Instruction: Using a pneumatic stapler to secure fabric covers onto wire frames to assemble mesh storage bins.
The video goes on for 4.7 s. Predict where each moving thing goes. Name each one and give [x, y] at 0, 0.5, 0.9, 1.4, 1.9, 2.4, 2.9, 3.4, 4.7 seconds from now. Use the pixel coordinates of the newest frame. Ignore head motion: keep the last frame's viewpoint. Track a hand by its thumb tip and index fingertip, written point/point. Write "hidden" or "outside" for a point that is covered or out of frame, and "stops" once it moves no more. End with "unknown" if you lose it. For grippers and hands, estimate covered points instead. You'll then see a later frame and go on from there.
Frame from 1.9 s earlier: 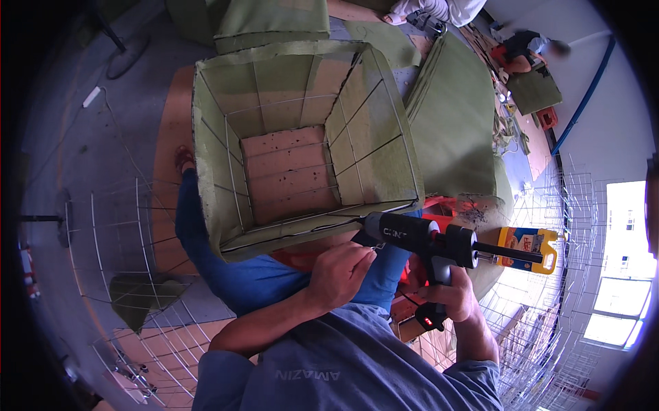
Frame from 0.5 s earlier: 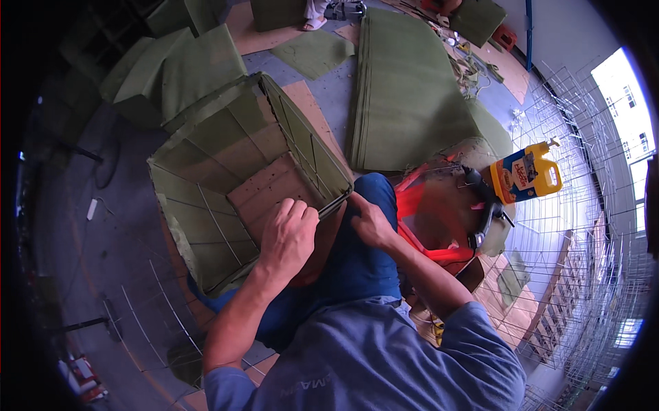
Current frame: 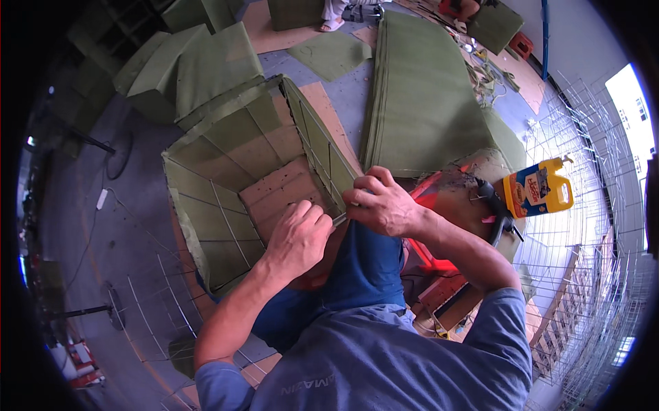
green fabric-covered wire bin: [263, 185] [259, 172] [252, 183] [239, 193] [247, 191] [243, 189] [241, 187] [245, 184] [262, 179]
left hand: [333, 231]/[324, 231] [328, 192]/[319, 196] [323, 205]/[318, 209] [230, 297]/[228, 287] [234, 291]/[221, 285] [243, 286]/[219, 291] [237, 268]/[222, 276] [235, 284]/[227, 280] [280, 261]/[278, 244]
right hand: [361, 216]/[353, 212] [349, 195]/[340, 183] [305, 217]/[304, 160] [303, 223]/[298, 162] [308, 251]/[291, 200] [298, 255]/[310, 226] [282, 235]/[311, 227] [284, 234]/[312, 226] [299, 255]/[297, 245]

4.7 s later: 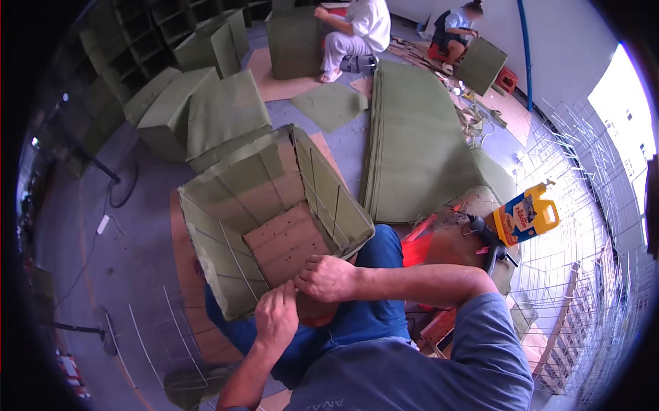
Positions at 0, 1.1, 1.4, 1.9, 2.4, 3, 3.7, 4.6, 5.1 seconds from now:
black glue gun: [486, 236] [486, 236] [486, 236] [486, 236] [490, 237] [406, 235] [261, 305] [334, 285] [364, 280]
left hand: [291, 296]/[290, 281] [206, 252]/[201, 265] [196, 221]/[192, 227] [216, 166]/[211, 165] [273, 299]/[270, 293] [302, 313]/[294, 301] [250, 331]/[255, 326] [315, 315]/[315, 308] [343, 306]/[342, 300]
right hand: [309, 291]/[307, 282] [333, 184]/[346, 185] [351, 190]/[361, 194] [311, 307]/[307, 297] [491, 260]/[503, 256] [414, 289]/[390, 241] [294, 349]/[269, 326] [358, 330]/[346, 313] [386, 322]/[365, 296]

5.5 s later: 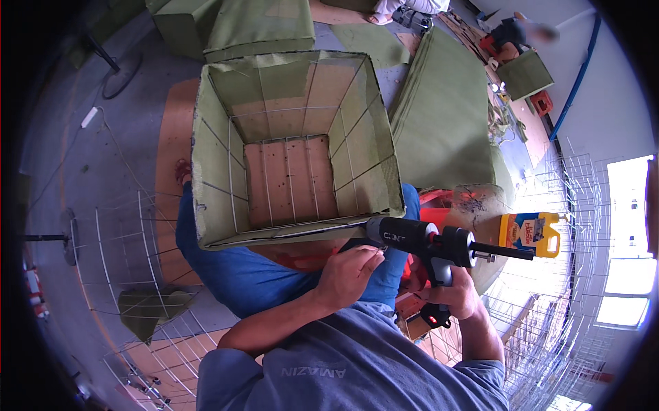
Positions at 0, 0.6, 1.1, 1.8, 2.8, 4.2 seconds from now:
black glue gun: [427, 245] [444, 250] [498, 233] [492, 230] stops
left hand: [381, 258]/[378, 253] [405, 253]/[404, 249] [327, 264]/[328, 248] [358, 240]/[343, 233] [314, 196]/[301, 182] [255, 222]/[243, 211]
right hand: [424, 298]/[414, 268] [429, 293]/[432, 272] [494, 248]/[491, 251] [356, 120]/[382, 99] [336, 204]/[355, 150] [289, 223]/[310, 225]

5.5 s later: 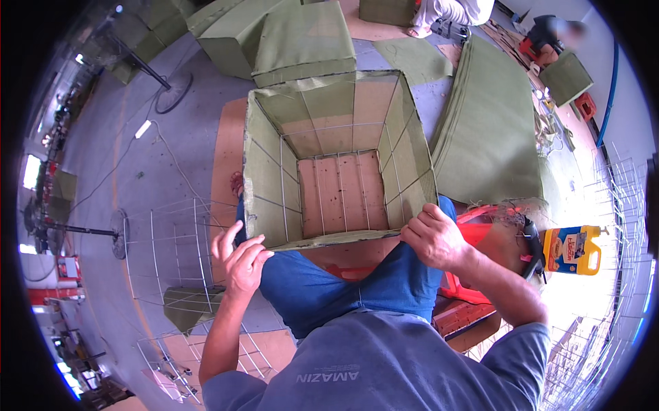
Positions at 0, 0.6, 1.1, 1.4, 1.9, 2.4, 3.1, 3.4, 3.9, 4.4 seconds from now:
green fabric-covered wire bin: [338, 162] [338, 162] [333, 162] [338, 139] [336, 115] [348, 155] [358, 157] [371, 158] [380, 155] [360, 160]
stack of green fabric squares: [188, 306] [188, 306] [188, 306] [188, 306] [188, 306] [188, 306] [188, 306] [188, 306] [188, 302] [162, 324]
left hand: [272, 252]/[261, 249] [271, 259]/[266, 249] [269, 261]/[254, 237] [264, 208]/[250, 184] [215, 115]/[226, 91] [263, 223]/[281, 209] [209, 241]/[211, 233] [195, 316]/[200, 314] [197, 306]/[203, 302] [131, 319]/[135, 326]
right hand: [410, 243]/[410, 236] [426, 244]/[422, 226] [425, 238]/[447, 209] [416, 186]/[425, 160] [448, 92]/[436, 79] [503, 95]/[475, 84] [442, 145]/[429, 149] [475, 137]/[469, 146] [502, 155]/[497, 159] [486, 158]/[480, 164]

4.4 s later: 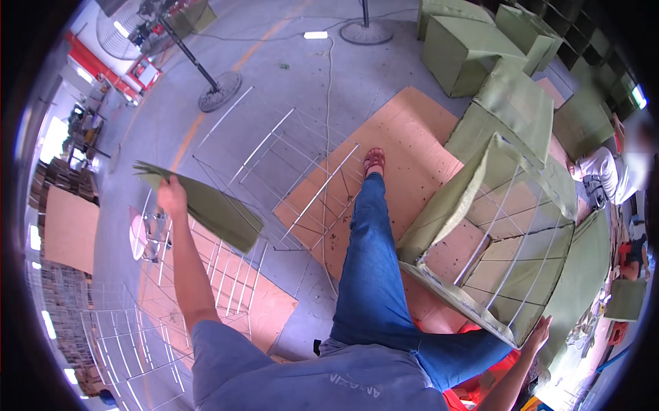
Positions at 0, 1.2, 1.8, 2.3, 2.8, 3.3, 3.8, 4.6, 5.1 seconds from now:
green fabric-covered wire bin: [492, 245] [518, 257] [494, 241] [495, 237] [500, 242] stops
black glue gun: hidden [521, 401] [548, 404] [539, 366] [471, 339] [461, 330] [467, 334] [492, 358] [497, 360]
stack of green fabric squares: [206, 208] [286, 181] stops
left hand: [177, 174]/[174, 182] [426, 309]/[441, 284] [449, 182]/[453, 168] [457, 186]/[449, 166] [414, 316]/[417, 304] [411, 298]/[412, 293] [421, 308]/[421, 303] [456, 333]/[459, 329] [459, 333]/[460, 328]
right hand: [551, 317]/[541, 316] [495, 408]/outside [515, 410]/[519, 408] [488, 393]/[504, 362] [425, 373]/[442, 333] [418, 362]/[431, 328] [424, 368]/[443, 330] [446, 387]/[463, 357] [449, 388]/[468, 357]

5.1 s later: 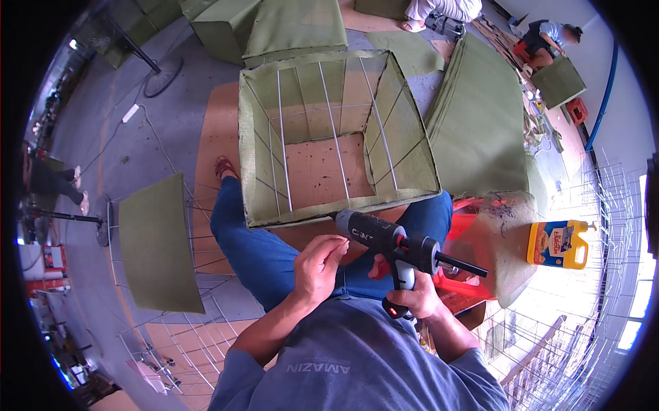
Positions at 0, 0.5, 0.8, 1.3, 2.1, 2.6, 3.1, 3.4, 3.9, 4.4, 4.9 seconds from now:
black glue gun: [394, 245] [434, 242] [450, 240] [458, 238] [481, 225] [518, 232] [517, 227] [519, 227] [516, 223] [526, 251] [526, 251]
single green fabric square: hidden hidden hidden hidden hidden hidden [169, 226] [167, 225] [135, 244] [153, 240] [121, 251]
left hand: [345, 247]/[342, 242] [386, 240]/[386, 235] [403, 237]/[403, 232] [414, 233]/[414, 229] [432, 235]/[433, 225] [180, 226]/[169, 227] [179, 227]/[177, 228] [166, 230]/[165, 234] [141, 262]/[145, 257] [137, 266]/[137, 264] [83, 274]/[83, 264]
right hand: [390, 301]/[378, 260] [421, 298]/[416, 258] [434, 293]/[431, 257] [442, 290]/[440, 254] [467, 266]/[470, 251] [523, 250]/[518, 249] [523, 242]/[526, 244] [523, 237]/[528, 236] [517, 220]/[521, 215] [490, 205]/[493, 194] [188, 303]/[156, 262]

